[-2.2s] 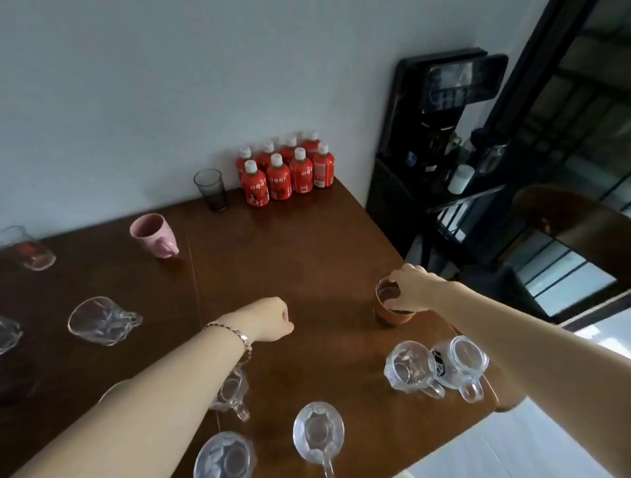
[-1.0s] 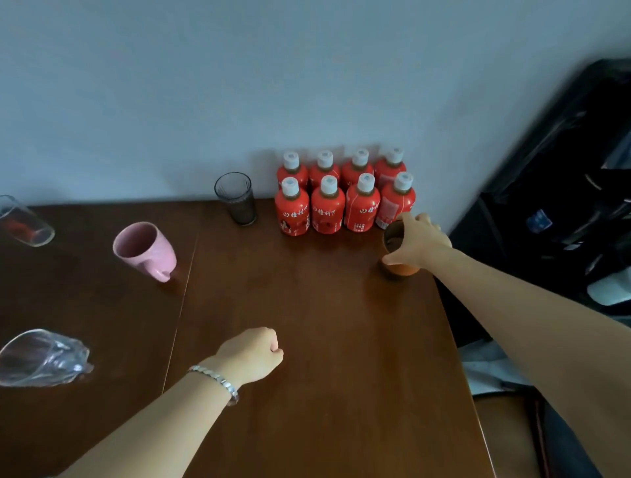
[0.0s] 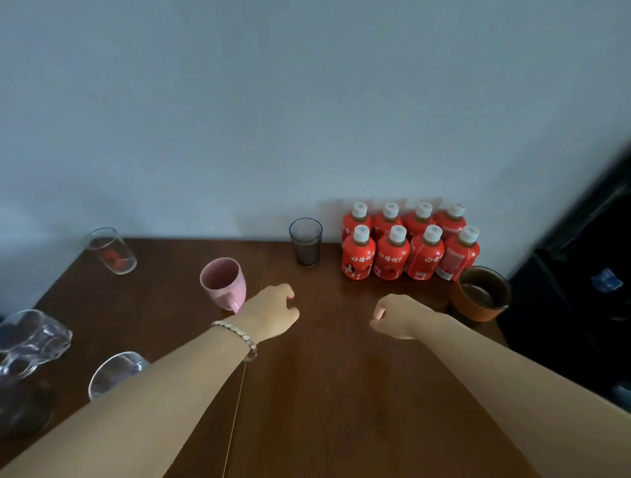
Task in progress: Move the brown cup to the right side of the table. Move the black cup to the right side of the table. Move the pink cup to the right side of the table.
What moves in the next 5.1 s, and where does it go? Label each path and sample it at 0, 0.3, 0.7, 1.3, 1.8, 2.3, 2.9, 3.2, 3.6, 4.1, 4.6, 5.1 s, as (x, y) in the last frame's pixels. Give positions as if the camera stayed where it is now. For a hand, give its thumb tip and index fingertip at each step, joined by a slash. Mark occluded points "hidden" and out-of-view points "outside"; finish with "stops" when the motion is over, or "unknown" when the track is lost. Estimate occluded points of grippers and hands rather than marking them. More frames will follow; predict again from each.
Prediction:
smoky black glass tumbler: (307, 241) (310, 236) (308, 244) (397, 301) (410, 300) stops
pink mug: (224, 284) (224, 284) (224, 284) (224, 284) (224, 284) (224, 284) (224, 284) (224, 284) (225, 286) (279, 301) (343, 294) (327, 295)
left hand: (296, 304)/(292, 289) (315, 253)/(293, 225) (323, 249)/(298, 223) (418, 307)/(394, 268) (429, 307)/(408, 268) (387, 334)/(367, 328) (152, 359)/(132, 378) (143, 336)/(143, 338) (161, 319)/(159, 324) (199, 323)/(199, 325) (224, 336)/(225, 336) (172, 339)/(175, 338)
right hand: (370, 321)/(374, 319) (362, 307)/(363, 305) (385, 314)/(385, 312) (488, 372)/(485, 366) (506, 388)/(499, 380) (484, 404)/(472, 387) (290, 403)/(296, 381) (234, 353)/(251, 341) (196, 295)/(228, 263) (248, 305)/(275, 265) (313, 293)/(336, 260) (291, 294)/(304, 254)

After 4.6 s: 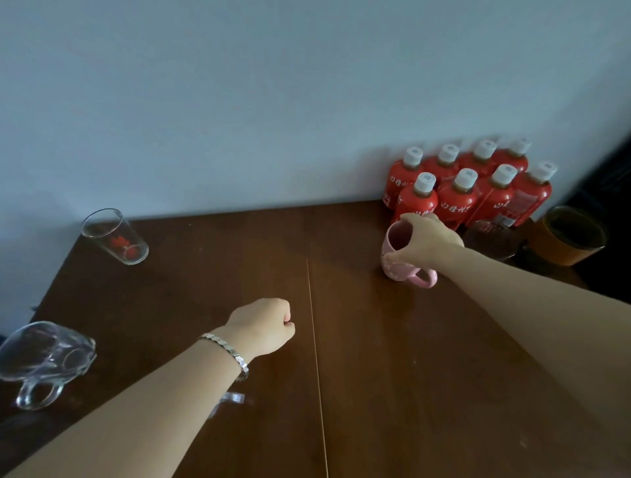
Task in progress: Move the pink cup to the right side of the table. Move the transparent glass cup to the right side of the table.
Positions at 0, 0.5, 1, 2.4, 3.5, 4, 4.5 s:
clear glass mug: (225, 399) (225, 399) (204, 383) (331, 266) stops
clear glass mug: (45, 358) (45, 358) (45, 358) (45, 358) (45, 358) (47, 355) (235, 291)
left hand: (291, 317)/(287, 317) (240, 330)/(239, 328) (218, 413)/(189, 347) (310, 297)/(297, 253) outside outside (76, 330)/(83, 333)
right hand: (385, 256)/(400, 215) (372, 259)/(376, 211) (359, 399)/(359, 373) (427, 360)/(418, 344) (29, 415)/(83, 372) (18, 380)/(42, 320) (208, 306)/(233, 254)

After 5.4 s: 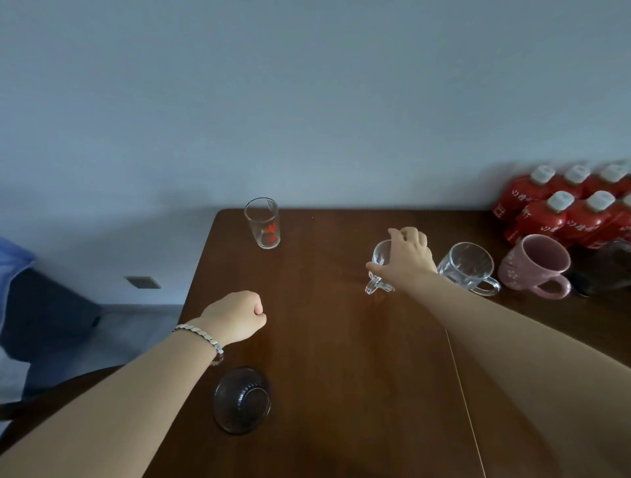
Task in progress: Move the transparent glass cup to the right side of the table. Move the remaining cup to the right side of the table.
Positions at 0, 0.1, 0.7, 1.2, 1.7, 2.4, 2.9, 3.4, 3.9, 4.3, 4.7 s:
clear tumbler with red print: (263, 223) (263, 223) (261, 222) (307, 269) (560, 392) outside outside outside stops
left hand: (264, 308)/(260, 310) (254, 307)/(250, 310) (212, 290)/(210, 293) (228, 285)/(226, 290) (435, 366)/(422, 364) outside outside/(619, 422) (626, 454)/(586, 436) outside outside outside
right hand: (367, 262)/(390, 230) (354, 254)/(367, 226) (248, 230)/(260, 191) (296, 278)/(299, 240) (580, 421)/(558, 344) outside outside outside outside outside outside

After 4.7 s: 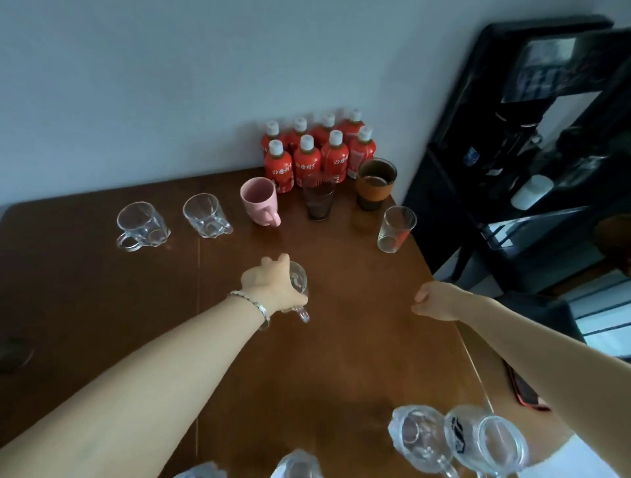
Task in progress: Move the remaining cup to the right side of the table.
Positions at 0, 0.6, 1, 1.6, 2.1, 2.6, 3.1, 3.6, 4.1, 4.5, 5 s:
yellowish clear glass mug: (294, 284) (332, 238) (335, 243) stops
clear glass mug: (90, 413) (90, 413) (90, 413) (90, 413) (91, 421) (225, 310) (259, 253) (267, 255) stops
wide dark glass cup: outside outside outside outside outside outside outside outside outside (48, 425) (197, 263)
left hand: (306, 297)/(286, 262) (343, 245)/(339, 209) (340, 247)/(339, 215) (69, 357)/(67, 353) outside/(2, 415) (102, 358)/(104, 360) (127, 342)/(129, 346) (67, 380)/(71, 382) outside (58, 453)/(36, 387) (209, 283)/(183, 237)
right hand: (412, 304)/(417, 298) (417, 280)/(415, 276) (414, 288)/(412, 281) (240, 361)/(246, 345) (69, 463)/(91, 388) (213, 332)/(222, 288) (255, 271)/(256, 228) (196, 303)/(197, 288) (148, 410)/(160, 392) (235, 366)/(244, 353) (302, 315)/(306, 309)

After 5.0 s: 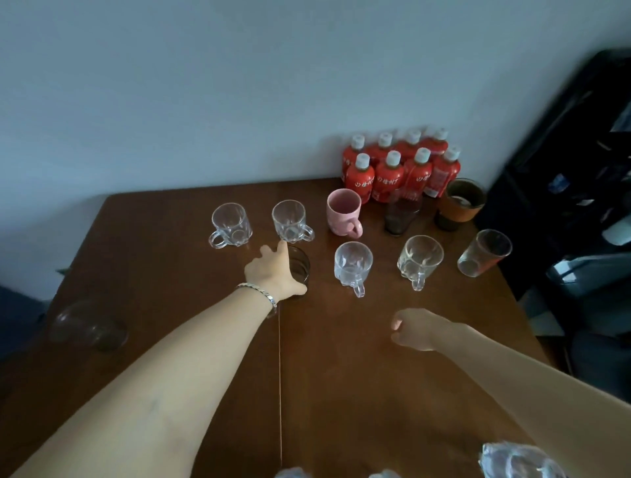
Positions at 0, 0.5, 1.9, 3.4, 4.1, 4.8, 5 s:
smoky black glass tumbler: (89, 327) (89, 327) (78, 328) (213, 278) stops
glass jar mug with black logo: hidden hidden hidden hidden outside (566, 405) (523, 328)
left hand: (306, 288)/(281, 242) (306, 282)/(282, 239) (18, 379)/(22, 384) (135, 346)/(139, 348) (416, 393)/(408, 397) (397, 363)/(392, 370) (369, 350)/(367, 360)
right hand: (392, 332)/(391, 325) (384, 328)/(383, 322) (41, 349)/(55, 288) (229, 346)/(252, 329) outside/(597, 432) (573, 431)/(565, 369) (526, 340)/(518, 295)

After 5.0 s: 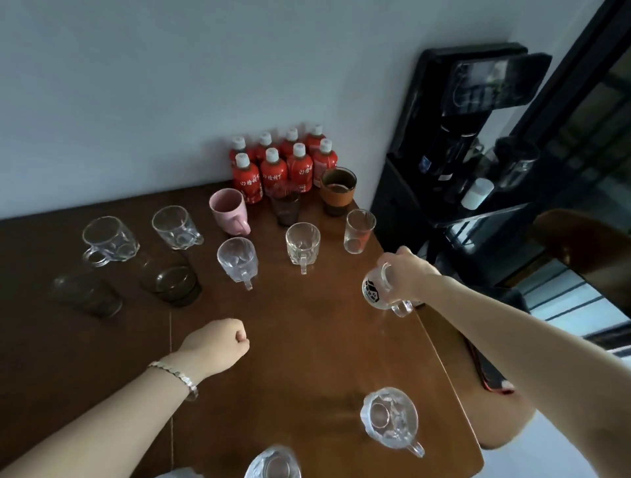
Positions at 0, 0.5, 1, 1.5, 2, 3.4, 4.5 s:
clear glass mug: (390, 418) (390, 418) (390, 418) (379, 417) (319, 320) (316, 295) (316, 295)
clear glass mug: (273, 463) (273, 463) (273, 463) (273, 463) (273, 463) outside (261, 309)
left hand: (246, 335)/(245, 344) (233, 340)/(232, 349) (233, 357)/(231, 366) (245, 382)/(241, 389) (194, 379)/(191, 390) outside/(278, 437) (269, 320)/(263, 281)
right hand: (383, 298)/(379, 261) (385, 306)/(366, 271) (371, 330)/(378, 317) (371, 448)/(383, 383) (315, 337)/(321, 300) (386, 402)/(393, 395) (359, 350)/(366, 341)

